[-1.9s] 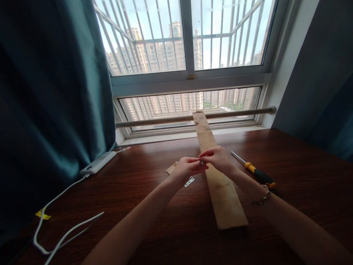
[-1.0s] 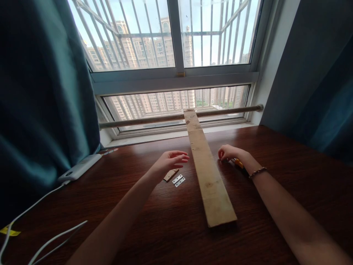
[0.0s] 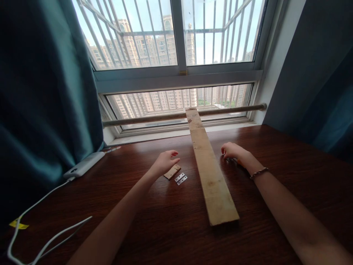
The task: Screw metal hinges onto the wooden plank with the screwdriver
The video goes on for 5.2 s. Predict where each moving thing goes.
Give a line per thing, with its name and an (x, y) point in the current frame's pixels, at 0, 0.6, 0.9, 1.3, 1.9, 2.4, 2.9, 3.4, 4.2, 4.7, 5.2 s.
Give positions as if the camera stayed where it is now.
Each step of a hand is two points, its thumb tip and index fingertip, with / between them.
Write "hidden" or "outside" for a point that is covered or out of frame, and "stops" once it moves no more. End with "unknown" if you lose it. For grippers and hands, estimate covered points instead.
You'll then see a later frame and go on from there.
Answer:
small wooden block: (172, 172) (170, 169) (169, 170) (169, 167) (173, 154) (178, 144) (176, 141) (181, 145) stops
metal hinge: (181, 178) (181, 178) (177, 179) (178, 180) (183, 159) (188, 150) (199, 140) (195, 145) stops
left hand: (180, 161)/(180, 156) (172, 169)/(163, 168) (173, 169)/(162, 169) (173, 166)/(166, 166) (176, 152)/(176, 151) (175, 147)/(178, 143) (184, 148)/(183, 146) (191, 151)/(188, 149) stops
right hand: (225, 159)/(223, 155) (191, 160)/(194, 162) (174, 184)/(180, 179) (180, 186)/(180, 176) (182, 156)/(183, 155) (190, 148)/(190, 148) (197, 138)/(198, 137) (194, 142)/(194, 140) (192, 143)/(195, 141) (194, 144)/(196, 142) (213, 143)/(214, 144)

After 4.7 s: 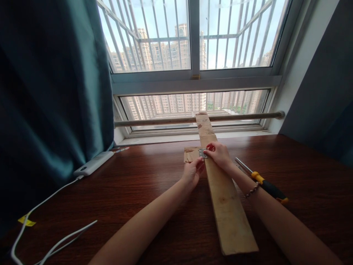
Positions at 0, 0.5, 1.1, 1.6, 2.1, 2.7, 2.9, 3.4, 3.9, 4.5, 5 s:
small metal screw: hidden hidden hidden (225, 151) (204, 151) (202, 152) (202, 152) hidden hidden hidden hidden
small metal screw: hidden hidden hidden hidden hidden hidden hidden hidden hidden (226, 150) (206, 149)
right hand: (204, 151)/(207, 149) (226, 152)/(227, 153) (238, 168)/(235, 167) (224, 148)/(222, 148) (205, 147)/(204, 147) (204, 149)/(202, 150) (203, 150)/(200, 151) (236, 158)/(235, 160) (245, 170)/(240, 168) (226, 148)/(225, 148) (207, 146)/(205, 146)

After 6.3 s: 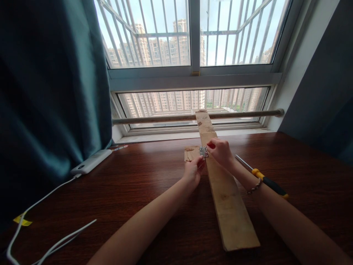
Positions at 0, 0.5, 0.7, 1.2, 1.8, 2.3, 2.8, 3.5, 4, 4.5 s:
yellow and black screwdriver: (261, 176) (261, 176) (261, 176) (261, 176) (261, 176) (261, 176) (261, 174) (260, 173) (257, 172) (249, 201)
left hand: (203, 157)/(200, 156) (203, 156)/(200, 154) (203, 156)/(201, 154) (203, 155)/(200, 154) (203, 155)/(201, 153) (203, 156)/(200, 154) (204, 156)/(203, 155) (201, 155)/(203, 159) (205, 163)/(199, 155) (234, 190)/(244, 180)
right hand: (208, 145)/(207, 147) (208, 145)/(207, 148) (207, 146)/(207, 149) (207, 146)/(206, 148) (206, 147)/(204, 146) (245, 157)/(245, 154) (253, 171)/(254, 166) (254, 172)/(257, 174) (250, 160)/(247, 162) (240, 177)/(228, 177)

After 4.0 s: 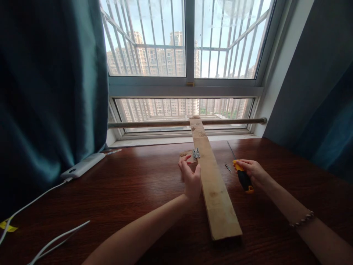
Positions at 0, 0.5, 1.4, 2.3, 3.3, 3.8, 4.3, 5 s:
yellow and black screwdriver: (240, 170) (229, 189) (166, 153) (171, 155) (171, 154) (164, 151) (174, 131) (177, 133)
left hand: (197, 164)/(192, 157) (220, 185)/(228, 177) (174, 149)/(174, 149) (181, 155)/(179, 153) (180, 153)/(179, 151) (170, 144)/(168, 146) (178, 123)/(178, 131) (183, 126)/(180, 130)
right hand: (236, 161)/(234, 163) (225, 173)/(216, 175) (192, 164)/(195, 140) (195, 163)/(195, 141) (196, 162)/(195, 147) stops

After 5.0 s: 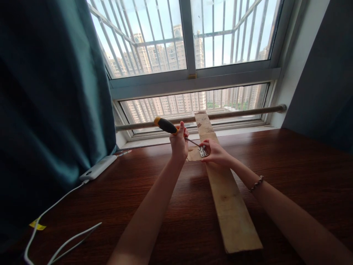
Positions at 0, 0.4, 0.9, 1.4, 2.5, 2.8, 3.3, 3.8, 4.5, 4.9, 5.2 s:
yellow and black screwdriver: (176, 132) (181, 131) (177, 130) (180, 129) (186, 129) (188, 129) (182, 124) (186, 126) (187, 127) stops
left hand: (185, 123)/(181, 128) (189, 123)/(186, 128) (187, 123)/(184, 128) (189, 124)/(189, 128) unknown

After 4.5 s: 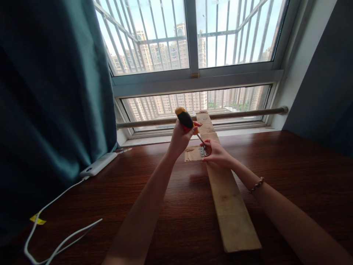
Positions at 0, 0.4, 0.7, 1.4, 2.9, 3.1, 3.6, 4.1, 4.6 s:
left hand: (199, 128)/(192, 122) (199, 129)/(192, 122) (202, 128)/(192, 124) (201, 131)/(196, 124) (200, 129)/(193, 122) (204, 132)/(193, 124) (199, 130)/(191, 122) (203, 131)/(194, 124) (193, 127)/(186, 118)

